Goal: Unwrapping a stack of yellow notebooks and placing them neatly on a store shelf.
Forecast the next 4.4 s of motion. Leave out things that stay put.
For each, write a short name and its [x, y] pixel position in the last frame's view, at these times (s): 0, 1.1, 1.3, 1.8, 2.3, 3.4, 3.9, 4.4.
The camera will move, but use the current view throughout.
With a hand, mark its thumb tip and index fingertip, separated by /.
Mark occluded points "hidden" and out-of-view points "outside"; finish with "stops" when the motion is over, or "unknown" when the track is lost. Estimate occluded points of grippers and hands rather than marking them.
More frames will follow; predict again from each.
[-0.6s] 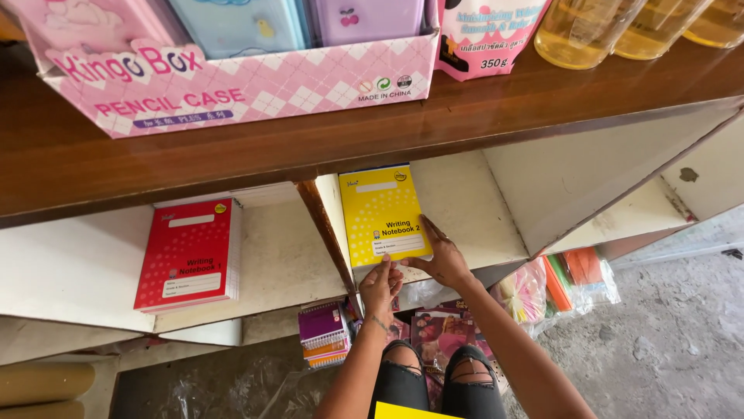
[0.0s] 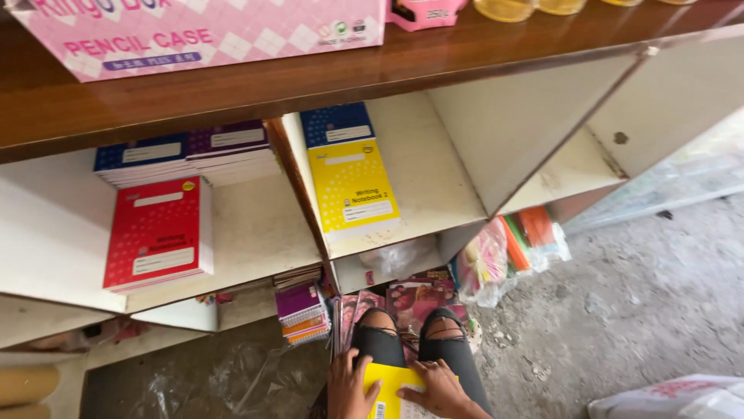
small stack of yellow notebooks: [401, 393] [473, 351] [515, 353] [543, 328] [510, 356] [426, 357] [415, 376] [406, 239]
left hand: [379, 378]/[370, 357] [429, 316]/[464, 323] [465, 315]/[506, 324] [474, 308]/[519, 312] [438, 299]/[472, 310] [433, 313]/[470, 323] [416, 324]/[456, 340] [360, 263]/[391, 265]
right hand: [398, 392]/[406, 363] [498, 327]/[529, 303] [522, 341]/[561, 319] [496, 348]/[540, 311] [559, 368]/[550, 350] [441, 313]/[465, 270] [402, 349]/[409, 293] [449, 234]/[444, 243]

